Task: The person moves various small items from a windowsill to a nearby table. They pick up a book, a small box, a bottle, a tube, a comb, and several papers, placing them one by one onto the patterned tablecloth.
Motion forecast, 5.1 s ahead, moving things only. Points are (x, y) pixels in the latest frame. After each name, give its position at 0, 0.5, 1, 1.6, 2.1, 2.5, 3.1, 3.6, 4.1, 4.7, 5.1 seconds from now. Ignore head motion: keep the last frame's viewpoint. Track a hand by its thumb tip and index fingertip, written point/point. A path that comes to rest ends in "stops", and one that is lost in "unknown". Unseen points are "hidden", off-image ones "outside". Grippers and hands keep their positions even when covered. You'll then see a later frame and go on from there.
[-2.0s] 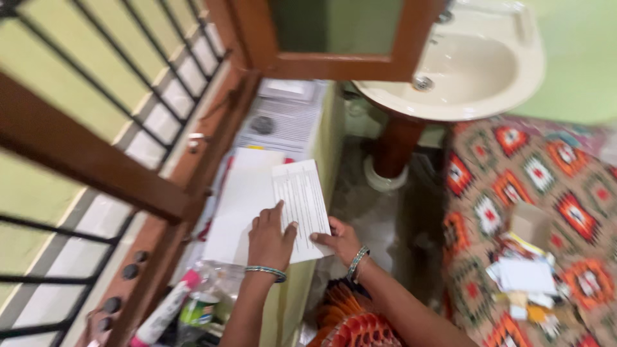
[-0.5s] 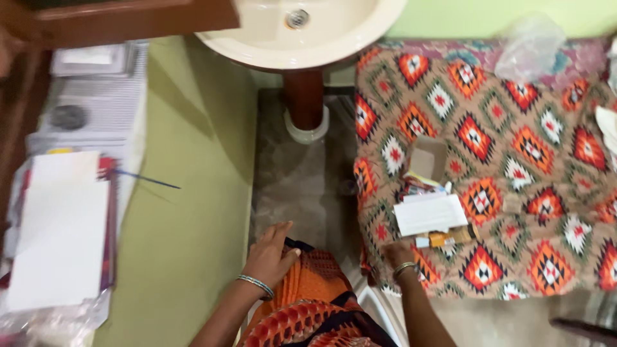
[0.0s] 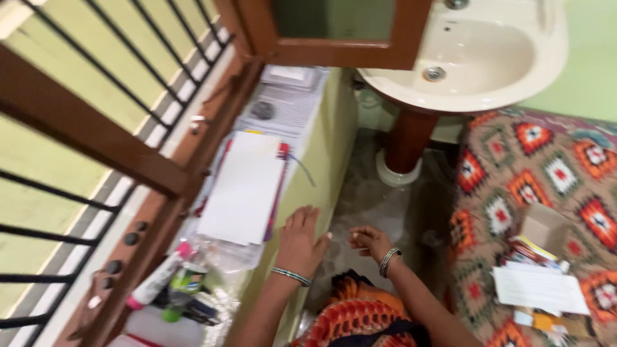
blank white card: (240, 198) (245, 197) (240, 194) (243, 194) (299, 182) (415, 209) (538, 340) (583, 312) stops
long white envelope: (256, 144) (256, 144) (256, 144) (256, 144) (256, 144) (256, 144) (256, 144) (256, 144) (256, 144) (252, 189) (262, 189)
left hand: (327, 236)/(316, 207) (208, 214)/(196, 199) (206, 217)/(200, 201) (212, 216)/(203, 198) (254, 208)/(245, 186) (383, 230)/(370, 209) (459, 302)/(456, 283) (443, 287)/(438, 272) (397, 261)/(395, 239) (227, 211)/(214, 197) (240, 209)/(234, 198)
right hand: (358, 233)/(353, 232) (284, 221)/(280, 217) (273, 213)/(270, 217) (273, 214)/(277, 215) (331, 200)/(335, 196) (433, 244)/(435, 240) outside (534, 339)/(544, 338) (407, 261)/(404, 257) (305, 210)/(299, 207) (299, 210)/(293, 213)

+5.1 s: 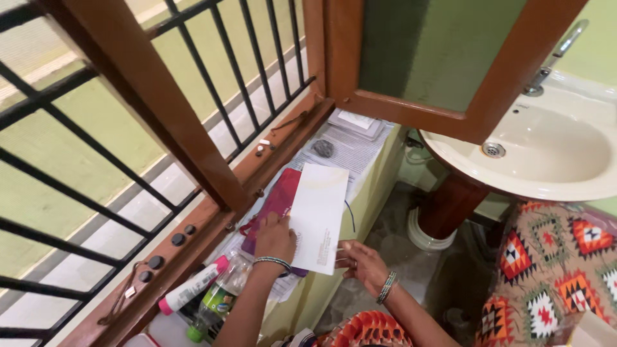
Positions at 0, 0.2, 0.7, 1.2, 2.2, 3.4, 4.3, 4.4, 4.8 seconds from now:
long white envelope: (316, 218) (337, 216) (438, 264) outside outside stops
maroon 2021 diary: (278, 204) (278, 204) (278, 204) (278, 204) (278, 204) (301, 220) (446, 279) (477, 310) outside
left hand: (292, 232)/(288, 221) (313, 239)/(309, 221) (417, 304)/(422, 277) outside (435, 333)/(434, 298) (264, 242)/(258, 229) (392, 270)/(395, 262) (418, 294)/(425, 288) outside
right hand: (346, 246)/(338, 248) (349, 252)/(346, 247) (441, 306)/(441, 301) outside (441, 318)/(436, 314) (313, 246)/(313, 245) (468, 327)/(466, 306) outside/(498, 342) outside

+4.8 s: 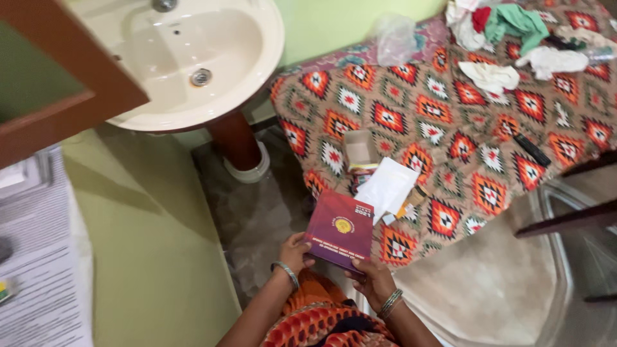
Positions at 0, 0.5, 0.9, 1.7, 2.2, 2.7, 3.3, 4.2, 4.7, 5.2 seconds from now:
maroon 2021 diary: (341, 231) (392, 212) (390, 175) stops
small yellow-green matchbox: (5, 290) (5, 290) (5, 290) (5, 290) (5, 290) outside (140, 274) (365, 240) (361, 170) (361, 170)
left hand: (310, 245)/(307, 234) (338, 242)/(328, 231) (320, 246)/(316, 238) (248, 240)/(250, 234) (146, 302)/(137, 288) outside (130, 308)/(128, 295) (339, 234)/(331, 223) (339, 234)/(327, 219) (275, 251)/(260, 234)
right hand: (357, 259)/(356, 256) (391, 222)/(393, 222) (381, 196)/(385, 193) (259, 227)/(256, 227) (153, 243)/(147, 242) outside (125, 298)/(106, 278) (359, 245)/(362, 231) (373, 181)/(387, 169) (291, 236)/(287, 230)

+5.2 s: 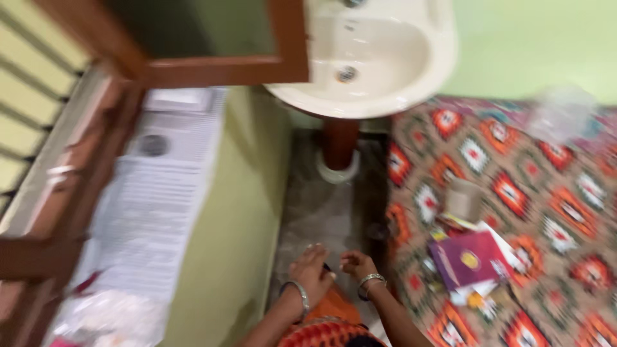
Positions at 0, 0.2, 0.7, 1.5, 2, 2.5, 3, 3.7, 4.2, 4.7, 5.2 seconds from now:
grey steel scrubber: (152, 145) (152, 145) (152, 145) (161, 119) (300, 197) (391, 278) (425, 282) (440, 225) stops
clear bottle with green cap: outside outside outside outside outside outside outside outside outside outside (101, 343)
left hand: (331, 275)/(324, 250) (288, 254)/(272, 218) (171, 221)/(128, 201) (172, 219)/(133, 197) (202, 215)/(160, 192) (390, 311)/(387, 277) (396, 312)/(396, 281) (375, 283)/(369, 266) (338, 281)/(334, 259) (233, 315)/(209, 276) outside
right hand: (344, 262)/(343, 254) (297, 229)/(294, 221) (162, 172)/(152, 159) (143, 130)/(138, 114) (293, 202)/(291, 192) (396, 281)/(395, 273) (430, 276)/(430, 271) (429, 252)/(423, 241) (331, 262)/(323, 256) (238, 258)/(232, 256) outside

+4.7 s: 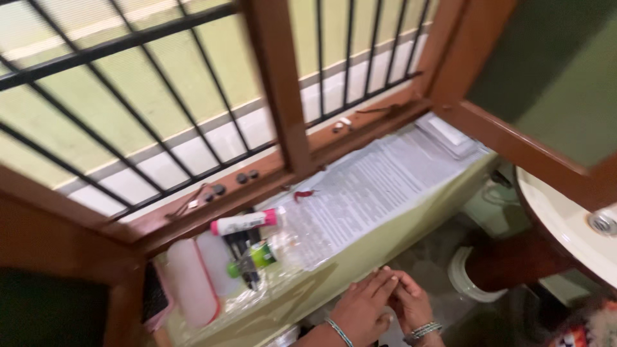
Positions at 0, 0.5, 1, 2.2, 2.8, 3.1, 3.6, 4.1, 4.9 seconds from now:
clear bottle with green cap: (260, 255) (283, 248) (307, 240) outside outside outside outside stops
left hand: (385, 320)/(391, 278) (261, 217)/(268, 199) (254, 179)/(261, 166) outside outside outside outside outside (282, 284)/(273, 261)
right hand: (394, 281)/(388, 273) (293, 247)/(291, 231) (299, 250)/(297, 218) outside outside outside outside outside (320, 267)/(317, 254)

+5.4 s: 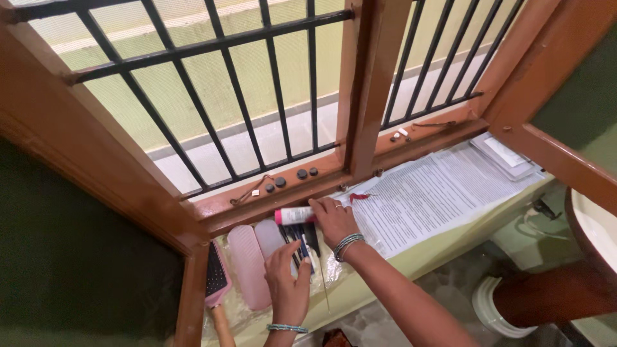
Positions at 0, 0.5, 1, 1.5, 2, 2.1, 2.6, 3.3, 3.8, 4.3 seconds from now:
white and pink tube: (301, 214) (411, 272) outside outside outside outside outside outside hidden hidden
black tail comb: (312, 239) (312, 239) (312, 239) (312, 239) (312, 239) (312, 239) (312, 239) (312, 239) (312, 239) (351, 241)
left hand: (306, 263)/(297, 244) (377, 277)/(372, 254) outside outside outside outside outside outside (382, 336)/(379, 306) (358, 323)/(353, 301)
right hand: (321, 222)/(312, 201) (399, 295)/(407, 273) outside outside outside outside outside outside (380, 298)/(372, 292) (364, 321)/(359, 328)

